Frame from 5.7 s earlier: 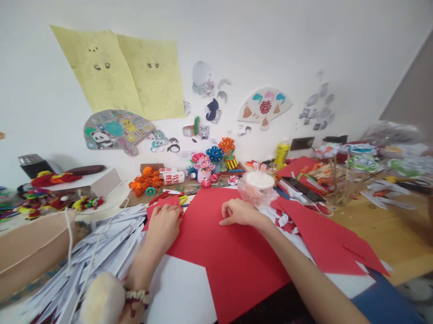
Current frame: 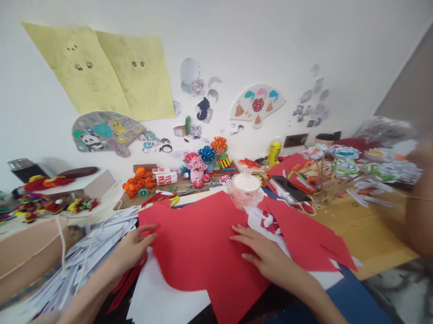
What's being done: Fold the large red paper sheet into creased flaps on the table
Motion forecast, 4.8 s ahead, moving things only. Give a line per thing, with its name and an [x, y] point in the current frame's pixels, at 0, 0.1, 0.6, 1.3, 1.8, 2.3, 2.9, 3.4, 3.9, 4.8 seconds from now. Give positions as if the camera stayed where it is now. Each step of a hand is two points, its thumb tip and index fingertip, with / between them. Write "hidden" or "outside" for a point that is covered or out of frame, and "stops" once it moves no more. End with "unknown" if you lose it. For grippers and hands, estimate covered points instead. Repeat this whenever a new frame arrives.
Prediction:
large red paper sheet: [206, 243] [206, 243] [200, 251] [212, 241] [212, 241] stops
left hand: [159, 233]/[159, 229] [157, 239]/[154, 229] [157, 240]/[160, 233] [181, 269]/[197, 256] [184, 276]/[197, 257] stops
right hand: [247, 255]/[232, 241] [250, 255]/[232, 241] [246, 254]/[229, 243] [249, 261]/[212, 246] [220, 260]/[208, 251] [218, 270]/[210, 253] [220, 265]/[210, 252] [218, 264]/[205, 252] unknown

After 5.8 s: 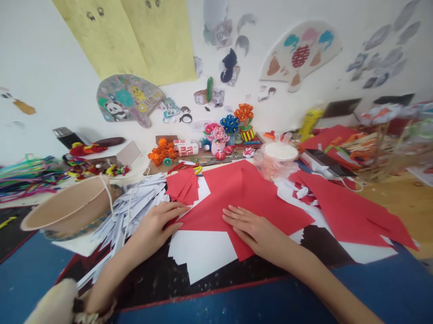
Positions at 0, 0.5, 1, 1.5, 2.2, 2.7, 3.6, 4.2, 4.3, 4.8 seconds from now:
left hand: [182, 221]/[190, 211] [181, 223]/[176, 227] [176, 230]/[171, 234] [179, 241]/[174, 247] [180, 242]/[174, 246] [179, 244]/[173, 248] [185, 234]/[177, 239] [182, 232]/[174, 241] [182, 229]/[172, 239] [179, 225]/[171, 236]

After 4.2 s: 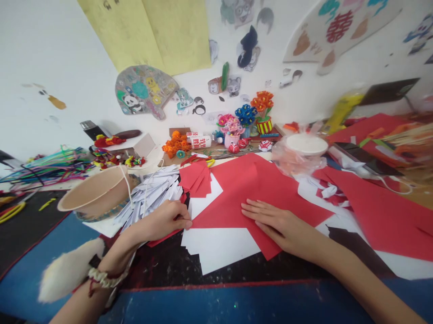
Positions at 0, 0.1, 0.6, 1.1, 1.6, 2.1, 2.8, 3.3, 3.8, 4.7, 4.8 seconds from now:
left hand: [194, 222]/[186, 230] [195, 220]/[185, 229] [192, 215]/[183, 225] [193, 218]/[188, 224] [193, 217]/[185, 229] [193, 217]/[186, 228] [219, 245]/[235, 226] [226, 244]/[239, 224] stops
right hand: [258, 226]/[241, 213] [258, 226]/[241, 212] [258, 226]/[240, 212] [258, 226]/[240, 212] [258, 225]/[240, 212] [263, 221]/[241, 211] [267, 222]/[241, 211] [261, 221]/[241, 210] [270, 219]/[243, 209] [273, 222]/[242, 210] [273, 222]/[242, 210]

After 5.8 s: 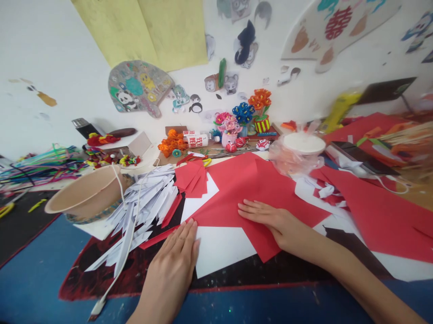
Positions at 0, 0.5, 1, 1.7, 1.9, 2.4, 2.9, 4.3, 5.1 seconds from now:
left hand: [199, 247]/[199, 225] [188, 243]/[189, 224] [167, 232]/[169, 214] [198, 254]/[210, 234] [191, 249]/[196, 229] [205, 241]/[214, 222] [226, 222]/[232, 209] [251, 172]/[251, 163] [244, 172]/[246, 166]
right hand: [273, 225]/[238, 214] [274, 226]/[239, 213] [273, 226]/[239, 214] [272, 225]/[238, 214] [272, 226]/[238, 214] [272, 225]/[237, 210] [269, 225]/[237, 209] [268, 229]/[236, 210] [264, 228]/[235, 210]

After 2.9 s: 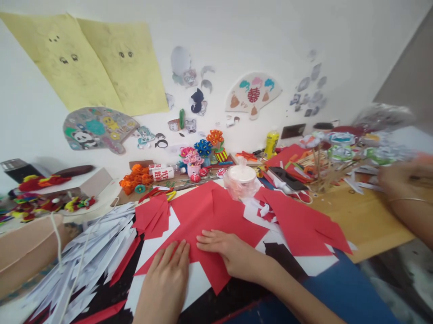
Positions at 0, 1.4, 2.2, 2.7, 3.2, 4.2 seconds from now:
left hand: [184, 263]/[192, 246] [210, 204]/[212, 195] [204, 205]/[207, 198] [192, 219]/[199, 209] [166, 249]/[179, 234] [120, 291]/[123, 294]

